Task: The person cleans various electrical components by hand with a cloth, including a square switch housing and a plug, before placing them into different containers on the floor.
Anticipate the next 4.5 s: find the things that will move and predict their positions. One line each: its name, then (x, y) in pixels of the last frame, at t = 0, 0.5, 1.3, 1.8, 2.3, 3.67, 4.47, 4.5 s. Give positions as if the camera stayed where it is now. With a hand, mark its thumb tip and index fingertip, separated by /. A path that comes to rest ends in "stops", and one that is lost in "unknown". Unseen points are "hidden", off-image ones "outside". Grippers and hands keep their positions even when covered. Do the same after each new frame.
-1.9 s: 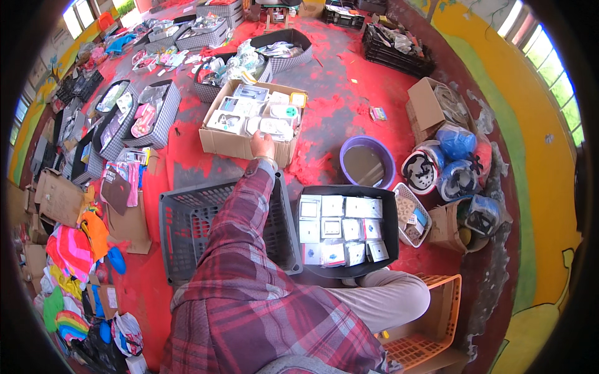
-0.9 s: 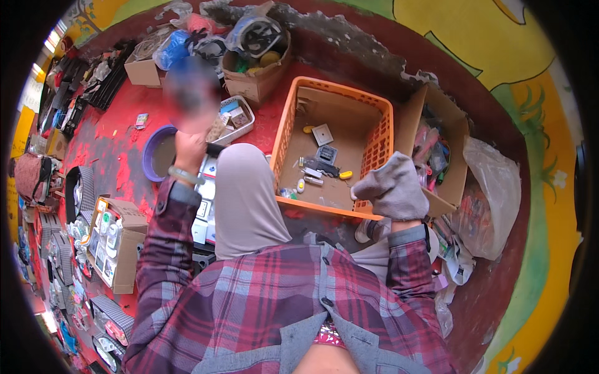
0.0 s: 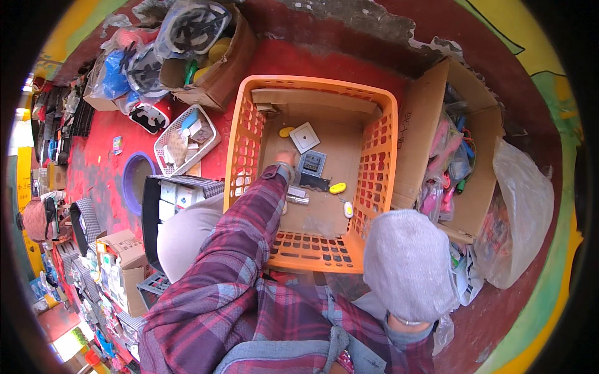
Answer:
white square switch housing: (304, 137) (309, 138) (345, 241) hidden hidden hidden hidden hidden
grey cleaning cloth: (409, 265) (404, 255) (405, 227) (317, 212) (313, 207) (349, 207) (342, 210) (334, 216)
left hand: (293, 151)/(291, 154) (308, 139)/(307, 140) (303, 149)/(340, 155) (299, 183)/(330, 173) (292, 165)/(325, 160) (326, 196)/(335, 165) (316, 164)/(349, 170) (311, 165)/(346, 169)
right hand: (384, 254)/(397, 221) (389, 250)/(393, 227) (377, 210)/(391, 184) (301, 180)/(317, 149) (299, 179)/(317, 149) (321, 179)/(326, 158) (318, 178)/(324, 144) (314, 180)/(321, 147)

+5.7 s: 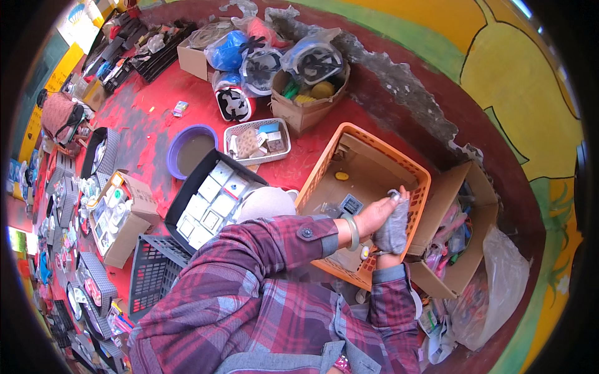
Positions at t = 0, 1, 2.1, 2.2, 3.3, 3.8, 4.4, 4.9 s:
white square switch housing: hidden (390, 213) hidden hidden (392, 206) (387, 206) (394, 206) (387, 190)
grey cleaning cloth: (393, 225) (409, 222) (399, 231) (404, 231) (422, 228) (402, 223) (405, 221) (385, 226)
left hand: (397, 198)/(406, 204) (391, 187)/(408, 197) (394, 241)/(406, 230) (394, 244)/(405, 237) (393, 205)/(401, 194) (392, 191)/(399, 191) (400, 196)/(405, 191) (386, 179)/(389, 175)
right hand: (393, 199)/(401, 189) (401, 197)/(397, 193) (393, 206)/(395, 192) (392, 211)/(393, 202) (432, 199)/(411, 197) (395, 197)/(388, 191) (415, 198)/(403, 189) (395, 198)/(383, 188)

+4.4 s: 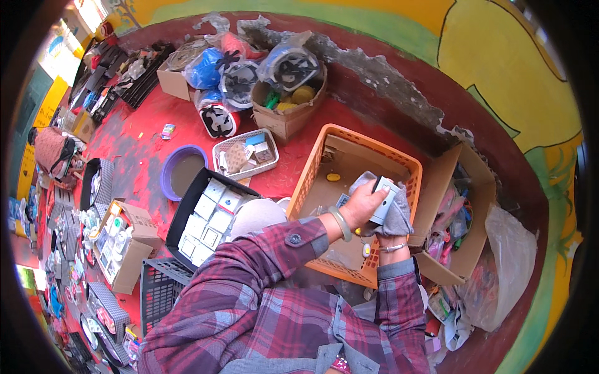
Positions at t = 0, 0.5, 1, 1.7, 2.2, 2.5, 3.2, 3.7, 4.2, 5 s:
white square switch housing: (382, 200) (373, 185) (409, 196) (398, 204) (380, 195) (378, 190) (373, 180) (384, 184) (372, 184) (385, 206)
grey cleaning cloth: (396, 213) (377, 222) (424, 216) (412, 214) (415, 210) (380, 209) (424, 209) (372, 206) (432, 204) (405, 188)
left hand: (386, 190)/(391, 184) (370, 175)/(373, 170) (401, 196)/(399, 181) (399, 214)/(403, 196) (371, 173)/(380, 172) (371, 186)/(387, 190) (350, 151)/(376, 158) (370, 175)/(389, 178) (358, 162)/(377, 165) (382, 226)/(400, 200)
right hand: (402, 189)/(389, 181) (383, 192)/(369, 184) (420, 187)/(409, 182) (408, 210)/(401, 198) (397, 199)/(400, 196) (368, 195)/(384, 176) (430, 194)/(427, 181) (386, 190)/(396, 177) (458, 202)/(449, 190) (413, 196)/(404, 183)

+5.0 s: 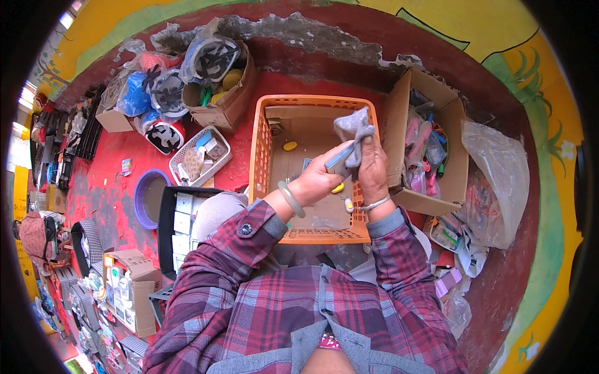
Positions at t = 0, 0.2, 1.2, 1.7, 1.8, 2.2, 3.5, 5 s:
white square switch housing: (340, 157) (338, 156) (329, 149) (338, 161) (339, 171) (324, 150) (316, 141) (331, 156)
grey cleaning cloth: (355, 131) (331, 140) (348, 155) (354, 151) (351, 146) (347, 147) (337, 148) (378, 146)
left hand: (344, 180)/(354, 145) (338, 178)/(350, 157) (330, 162)/(339, 137) (336, 174)/(350, 152) (336, 180)/(352, 160) (321, 155)/(331, 133) (299, 119)/(316, 118) (316, 129)/(333, 133)
right hand: (365, 136)/(353, 127) (334, 153)/(331, 141) (360, 136)/(342, 139) (365, 137)/(350, 141) (365, 137)/(353, 142) (354, 139)/(344, 140) (340, 148)/(338, 136) (397, 129)/(387, 125)

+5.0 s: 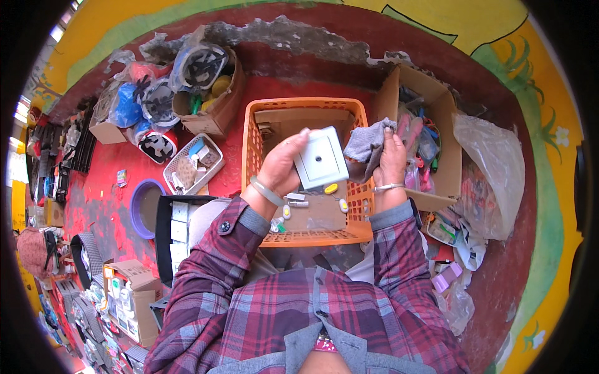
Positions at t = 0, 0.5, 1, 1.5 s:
white square switch housing: (320, 158) (309, 152) (333, 156) (314, 147)
grey cleaning cloth: (368, 146) (324, 152) (344, 177) (344, 180)
left hand: (304, 133)/(322, 135) (297, 142)/(311, 138) (324, 147)/(331, 143) (293, 130)/(313, 127)
right hand: (387, 127)/(376, 124) (324, 149)/(328, 131) (360, 135)/(354, 136) (355, 137)/(348, 137)

